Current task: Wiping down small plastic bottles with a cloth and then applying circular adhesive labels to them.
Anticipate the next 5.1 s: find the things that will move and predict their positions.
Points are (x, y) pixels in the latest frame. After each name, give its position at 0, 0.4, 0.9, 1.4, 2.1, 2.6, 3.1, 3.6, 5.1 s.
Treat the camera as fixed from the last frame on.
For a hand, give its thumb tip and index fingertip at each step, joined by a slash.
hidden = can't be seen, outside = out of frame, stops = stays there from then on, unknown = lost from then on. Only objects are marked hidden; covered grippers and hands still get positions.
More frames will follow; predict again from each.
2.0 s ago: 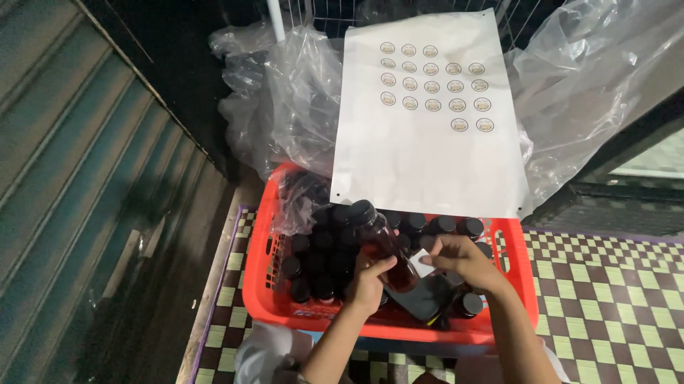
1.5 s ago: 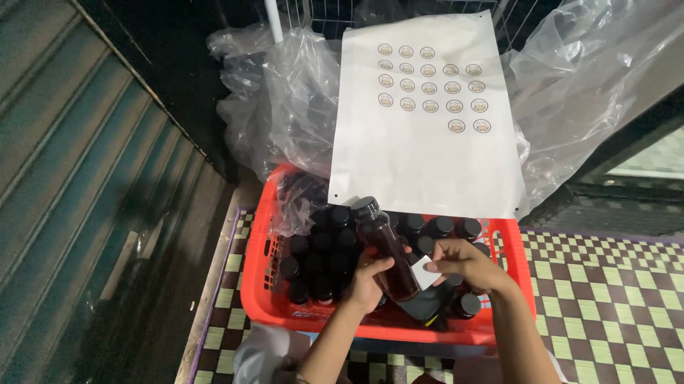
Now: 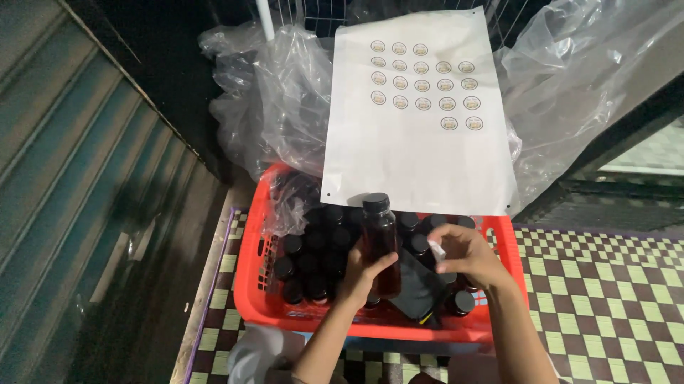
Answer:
dark plastic bottle with black cap: (382, 245) (383, 245) (382, 246) (385, 247) (384, 247) (383, 247) (394, 245) (394, 245) (400, 248)
small white label with round logo: (436, 250) (433, 253) (423, 246) (410, 265) (419, 255) (415, 256) (428, 255) (430, 255) (408, 268)
left hand: (400, 253)/(387, 238) (404, 252)/(390, 239) (402, 254)/(390, 241) (405, 253)/(392, 242) (404, 254)/(392, 240) (404, 251)/(391, 238) (405, 242)/(384, 230) (399, 255)/(388, 232) (388, 253)/(381, 225)
right hand: (432, 272)/(431, 244) (417, 268)/(438, 256) (412, 261)/(425, 251) (408, 284)/(429, 248) (411, 272)/(417, 263) (415, 266)/(412, 258) (438, 250)/(430, 238) (432, 254)/(425, 250) (413, 256)/(420, 217)

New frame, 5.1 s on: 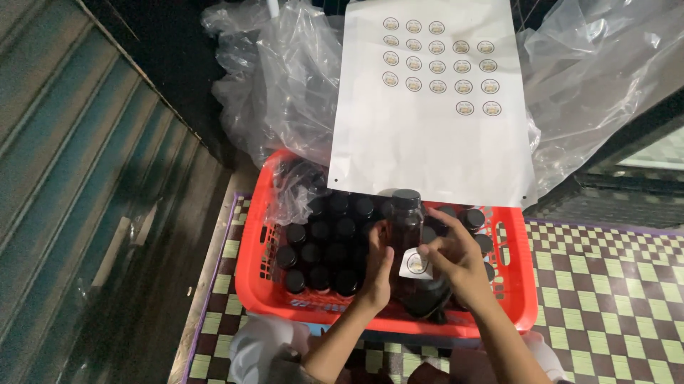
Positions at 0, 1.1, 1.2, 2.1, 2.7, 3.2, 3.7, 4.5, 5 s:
left hand: (395, 247)/(388, 218) (410, 249)/(404, 222) (407, 243)/(398, 214) (396, 248)/(401, 219) (397, 246)/(394, 218) (407, 251)/(399, 217) (406, 247)/(399, 216) (404, 246)/(399, 218) (398, 243)/(391, 217)
right hand: (421, 252)/(429, 210) (422, 256)/(421, 229) (415, 258)/(416, 231) (416, 254)/(424, 231) stops

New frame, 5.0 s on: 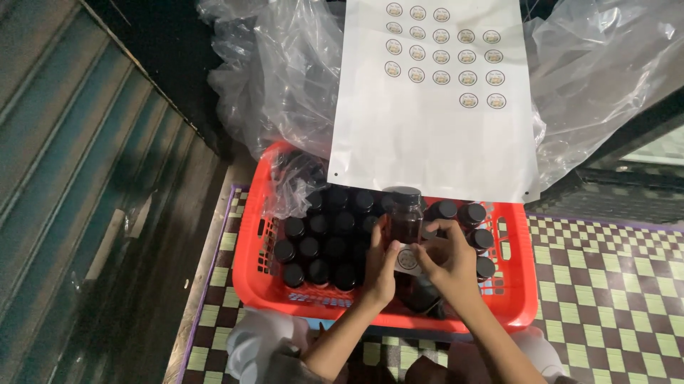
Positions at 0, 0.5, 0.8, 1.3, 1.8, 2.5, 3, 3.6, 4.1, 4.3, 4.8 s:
dark plastic bottle with black cap: (405, 240) (407, 239) (406, 239) (397, 237) (398, 237) (395, 236) stops
small white label with round logo: (407, 259) (408, 259) (409, 257) (400, 253) (400, 253) (401, 253) (396, 249) stops
left hand: (400, 239)/(392, 211) (402, 239)/(393, 212) (400, 240)/(392, 211) (388, 232)/(377, 211) (391, 235)/(377, 210) (378, 239)/(375, 208) (379, 237)/(369, 213) (379, 236)/(376, 215) (380, 243)/(374, 215) (381, 243)/(373, 213) (385, 241)/(381, 213)
right hand: (411, 249)/(426, 229) (415, 250)/(429, 236) (415, 248)/(430, 234) (426, 241)/(441, 235) (407, 247)/(422, 237) (403, 265)/(408, 252) (401, 252)/(398, 251) (397, 266)/(396, 264) (392, 269)/(396, 273) stops

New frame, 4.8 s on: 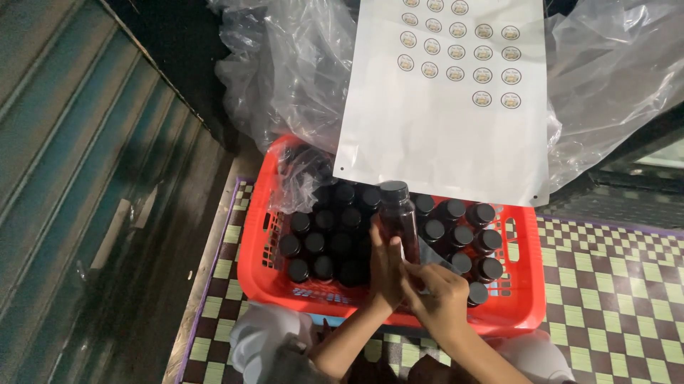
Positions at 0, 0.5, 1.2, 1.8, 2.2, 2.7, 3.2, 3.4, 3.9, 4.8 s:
small white label with round logo: (402, 251) (409, 249) (410, 249) (413, 248) (406, 275) (462, 233) (433, 237) (432, 240) (447, 247) (415, 247)
left hand: (395, 240)/(390, 211) (403, 243)/(397, 203) (403, 245)/(400, 207) (408, 241)/(400, 213) (387, 239)/(378, 204) (407, 232)/(396, 202) (416, 235)/(399, 202) (423, 243)/(409, 213) (425, 253)/(401, 218) (397, 240)/(394, 210)
right hand: (401, 269)/(405, 270) (411, 268)/(415, 268) (412, 268)/(417, 270) (416, 267)/(419, 266) (417, 281)/(418, 284) (448, 231)/(455, 232) (450, 230)/(443, 235) (449, 235)/(440, 241) (456, 233)/(451, 245) (428, 238)/(428, 252)

